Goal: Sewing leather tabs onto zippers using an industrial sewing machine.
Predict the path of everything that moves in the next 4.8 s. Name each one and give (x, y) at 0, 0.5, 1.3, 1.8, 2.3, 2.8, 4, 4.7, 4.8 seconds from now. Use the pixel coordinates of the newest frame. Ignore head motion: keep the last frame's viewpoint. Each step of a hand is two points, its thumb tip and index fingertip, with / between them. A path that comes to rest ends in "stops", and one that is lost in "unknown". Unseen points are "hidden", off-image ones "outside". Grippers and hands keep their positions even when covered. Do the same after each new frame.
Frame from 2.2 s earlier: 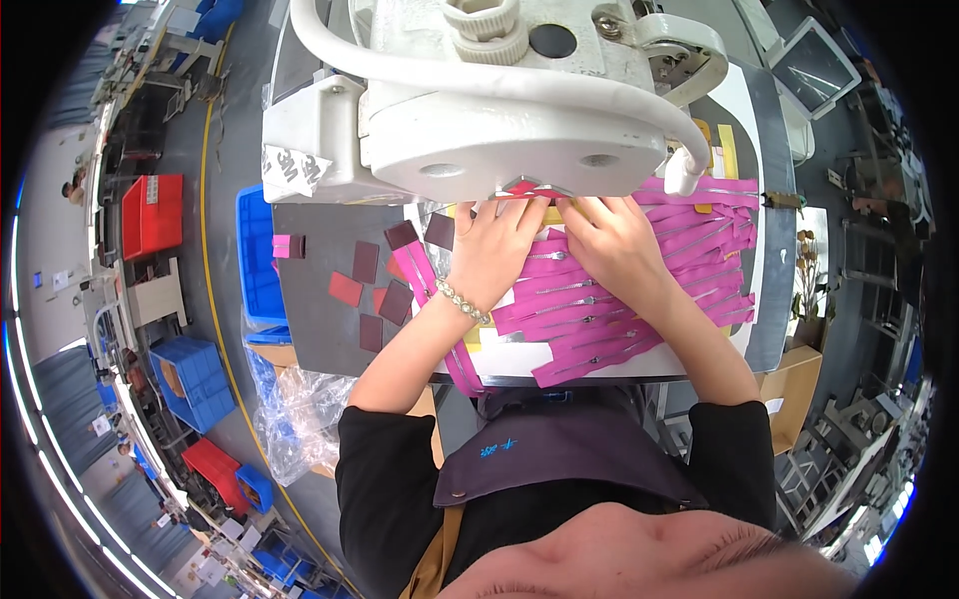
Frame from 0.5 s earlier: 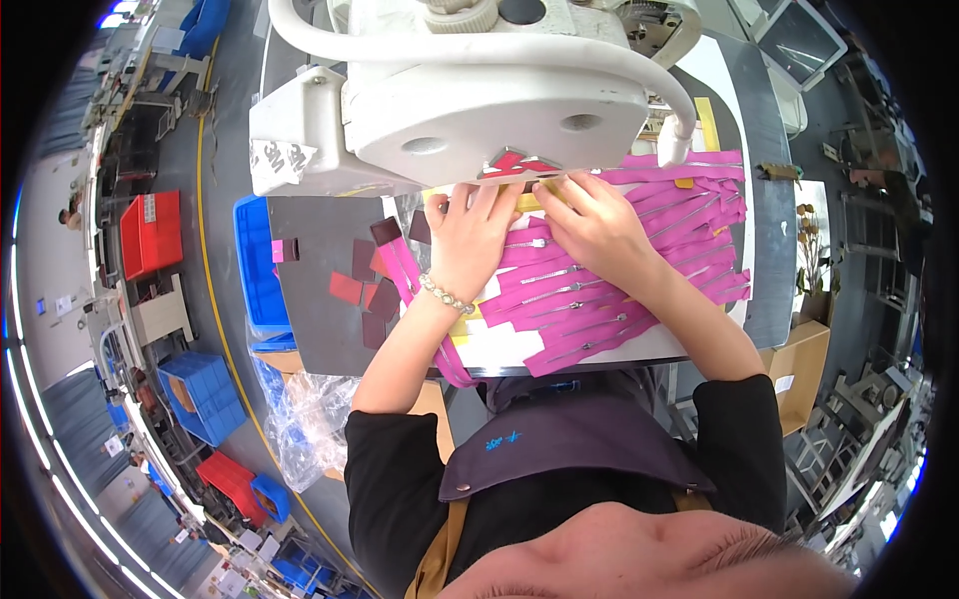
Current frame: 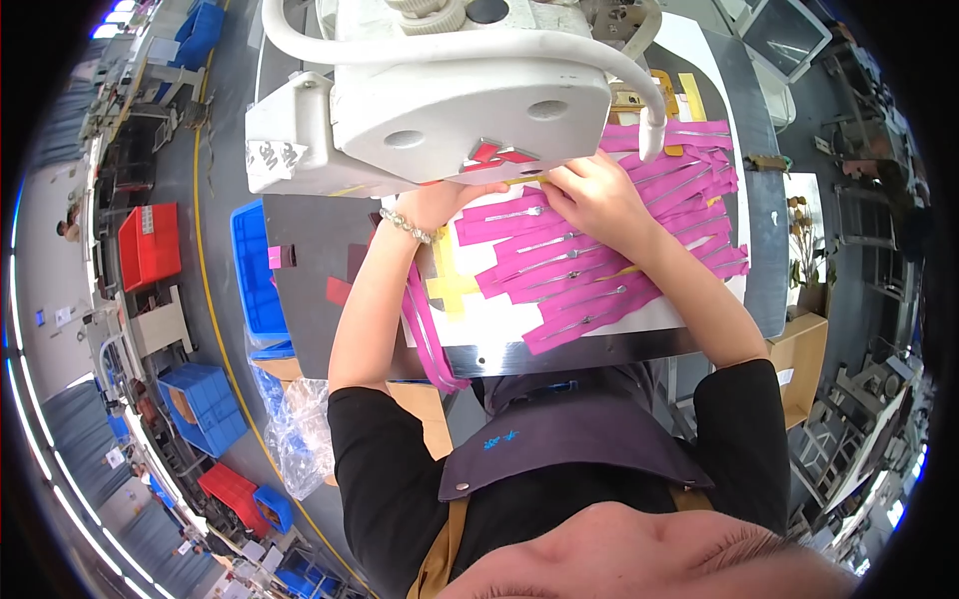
pink zipper with dark leather tab: (626, 139) (625, 136) (635, 161) (641, 164) (644, 164) (630, 168) (684, 201) (553, 296) (548, 297)
left hand: (500, 188)/(484, 161) (507, 190)/(494, 156) (516, 217)/(482, 172) (518, 216)/(493, 175) (520, 214)/(495, 180) (522, 216)/(497, 180) (524, 216)/(515, 192) (518, 255)/(496, 270) (521, 245)/(492, 265)
right hand: (554, 187)/(554, 175) (561, 183)/(563, 173) (565, 212)/(565, 195) (569, 148)/(582, 107) (573, 162)/(593, 140) (566, 154)/(562, 154) (636, 205)/(651, 204) (530, 265)/(536, 278) (529, 268)/(529, 277)

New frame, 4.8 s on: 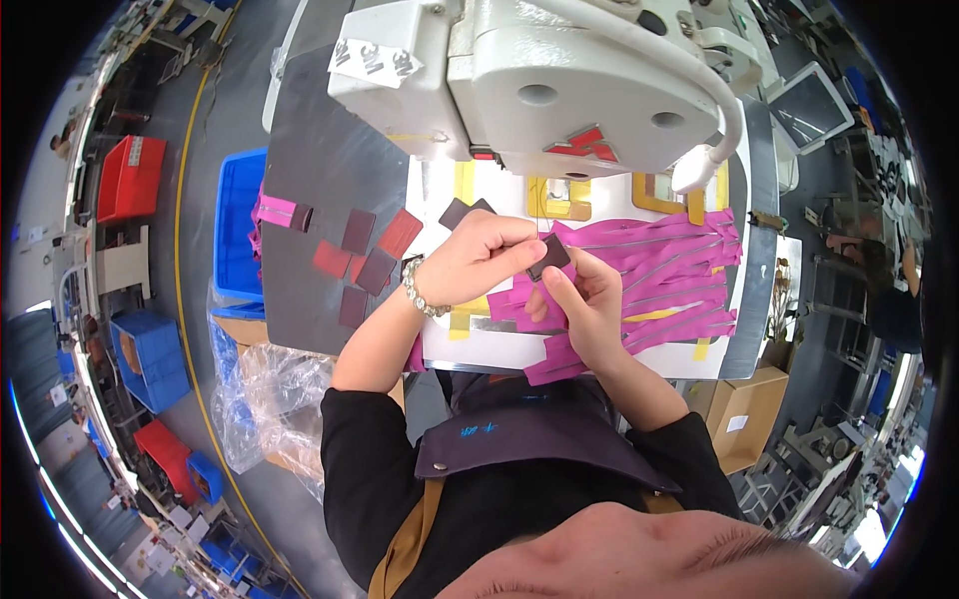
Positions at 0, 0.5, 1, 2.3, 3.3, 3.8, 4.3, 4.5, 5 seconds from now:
pink zipper with dark leather tab: (557, 304) (544, 298) (544, 293) (537, 288) (534, 281) (534, 285) stops
left hand: (542, 247)/(507, 262) (539, 239)/(502, 255) (535, 233)/(512, 252) (520, 213)/(510, 230) (512, 204)/(500, 224) (521, 232)/(502, 244) (533, 238)/(515, 250) stops
right hand: (545, 271)/(541, 281) (538, 281)/(529, 289) (537, 279)/(532, 290) (533, 271)/(525, 280) (531, 256)/(518, 265) (532, 261)/(522, 275) (532, 266)/(521, 278) (532, 267)/(522, 278) (530, 275)/(522, 286)

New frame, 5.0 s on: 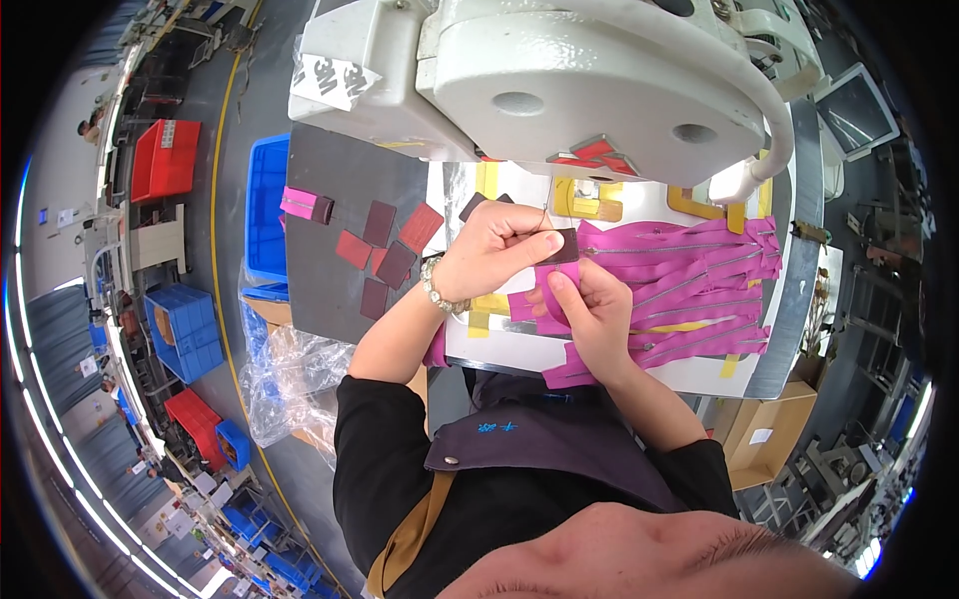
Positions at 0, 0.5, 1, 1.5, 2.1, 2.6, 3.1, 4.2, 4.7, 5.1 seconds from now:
pink zipper with dark leather tab: (554, 294) (553, 300) (555, 303) (543, 312) (543, 311) (549, 311) (550, 309) (484, 316) (485, 320) (467, 321)
pink zipper with dark leather tab: (436, 347) (436, 347) (436, 347) (436, 347) (436, 347) (436, 347) (436, 347) (423, 343) (405, 345) (399, 341)
left hand: (554, 242)/(537, 258) (559, 242)/(532, 259) (557, 248)/(522, 264) (548, 277)/(514, 283) (549, 278)/(513, 283) (549, 279)/(515, 281) (552, 271)/(516, 284) (422, 242)/(456, 260) (448, 271)/(484, 279) (445, 245)/(485, 233)
right hand: (553, 277)/(545, 287) (550, 287)/(546, 294) (553, 291)/(540, 293) (545, 309)/(533, 294) (546, 310)/(533, 301) (550, 305)/(531, 305) (553, 301)/(528, 299) (522, 325)/(525, 299) (543, 257)/(546, 189) (517, 228)/(534, 165)

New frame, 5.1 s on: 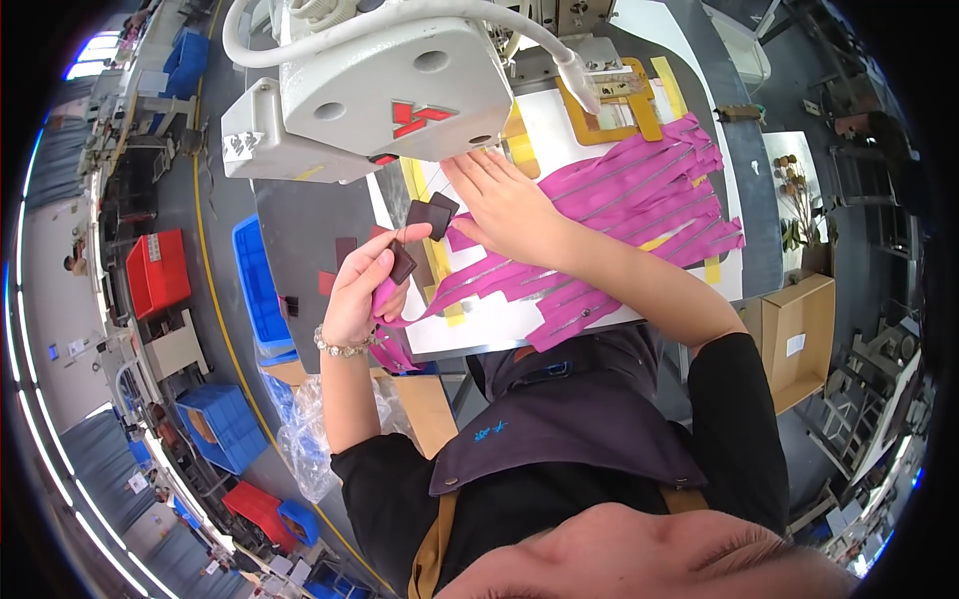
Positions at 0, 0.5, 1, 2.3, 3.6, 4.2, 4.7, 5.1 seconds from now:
pink zipper with dark leather tab: (430, 307) (398, 313) (281, 351) (281, 242) stops
pink zipper with dark leather tab: (390, 350) (382, 354) (328, 364) (263, 280) hidden hidden hidden hidden
red and dark brown leather tab: (327, 283) (327, 283) (327, 283) (327, 283) (472, 311) (589, 313) (582, 268) (556, 257)
left hand: (389, 248)/(425, 230) (379, 279)/(401, 246) (292, 349)/(307, 337) (309, 300)/(289, 281) (451, 318)/(437, 312) (578, 332)/(581, 316) (583, 285)/(566, 270) (556, 272)/(533, 266)
right hand: (460, 219)/(451, 160) (455, 225)/(448, 167) (493, 236)/(472, 197) (585, 249)/(568, 214) (548, 346)/(540, 304) (577, 278)/(580, 285) (579, 255)/(577, 240) (560, 281)/(550, 239)

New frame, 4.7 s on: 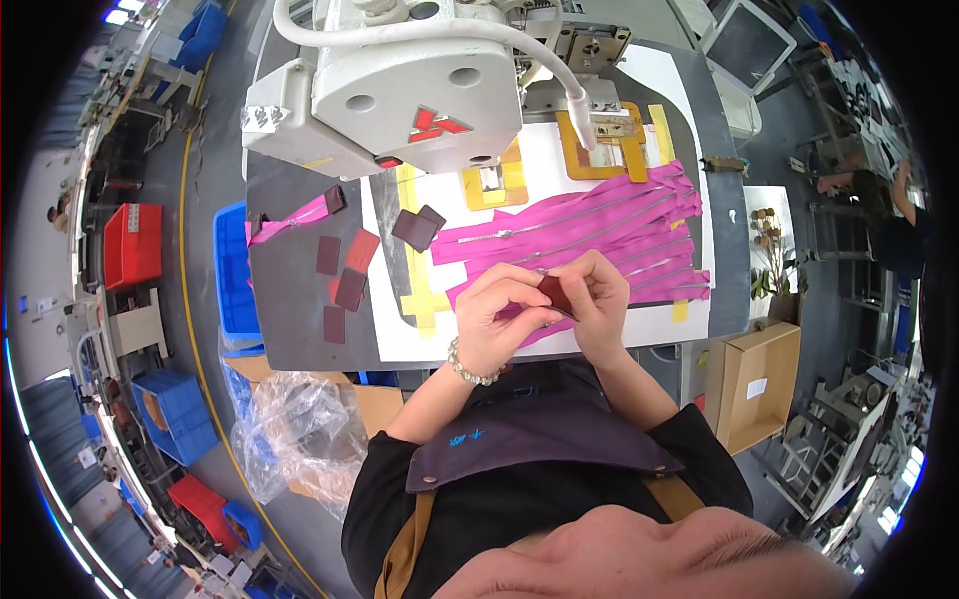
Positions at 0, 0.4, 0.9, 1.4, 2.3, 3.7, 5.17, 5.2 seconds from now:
red and dark brown leather tab: (556, 295) (532, 280) (519, 260) (520, 260) (514, 253) (516, 260) (496, 268) (495, 269)
left hand: (556, 311)/(543, 294) (533, 295)/(512, 287) (518, 269)/(499, 272) (515, 266)/(491, 271) (513, 259)/(489, 265) (510, 258)/(503, 279) (485, 264)/(487, 272) (485, 264)/(487, 272)
right hand: (556, 281)/(556, 267) (537, 303)/(531, 263) (524, 273)/(521, 249) (522, 274)/(522, 251) (524, 265)/(517, 248) (530, 259)/(520, 253) (505, 276)/(515, 287) (504, 276)/(515, 287)

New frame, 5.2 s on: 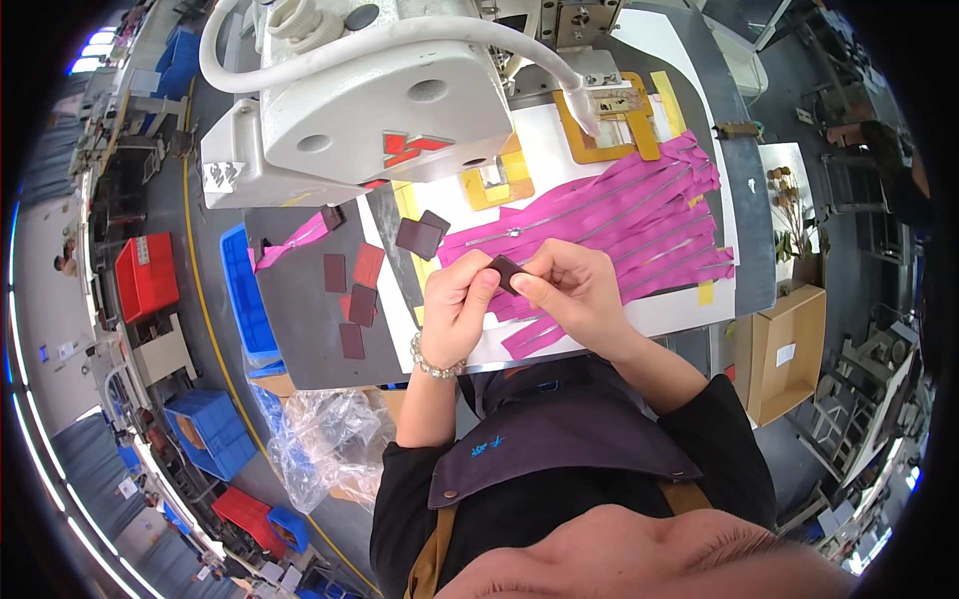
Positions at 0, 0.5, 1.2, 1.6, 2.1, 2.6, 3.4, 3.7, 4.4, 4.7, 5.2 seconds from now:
red and dark brown leather tab: (506, 274) (501, 273) (495, 175) stops
plain pink zipper: (632, 291) (632, 291) (632, 291) (632, 291) (632, 291) (632, 291) (632, 291) (632, 291) (618, 314) (620, 257) (594, 152)
left hand: (495, 269)/(499, 276) (489, 271)/(481, 278) (487, 213)/(489, 185) (496, 213)/(492, 183) (484, 219)/(485, 186) (468, 219)/(484, 190) (461, 219)/(469, 195) (530, 309)/(525, 298) (575, 351)/(581, 341) (544, 281)/(560, 269) (556, 235)/(555, 191)
right hand: (517, 281)/(530, 290) (514, 279)/(524, 280) (499, 170)/(514, 183) (499, 176)/(513, 183) (541, 192)/(520, 179) (553, 192)/(516, 181) (556, 184)/(539, 171) (627, 253)/(618, 243) (608, 345)/(604, 314) (676, 265)/(677, 257) (631, 136)/(654, 149)

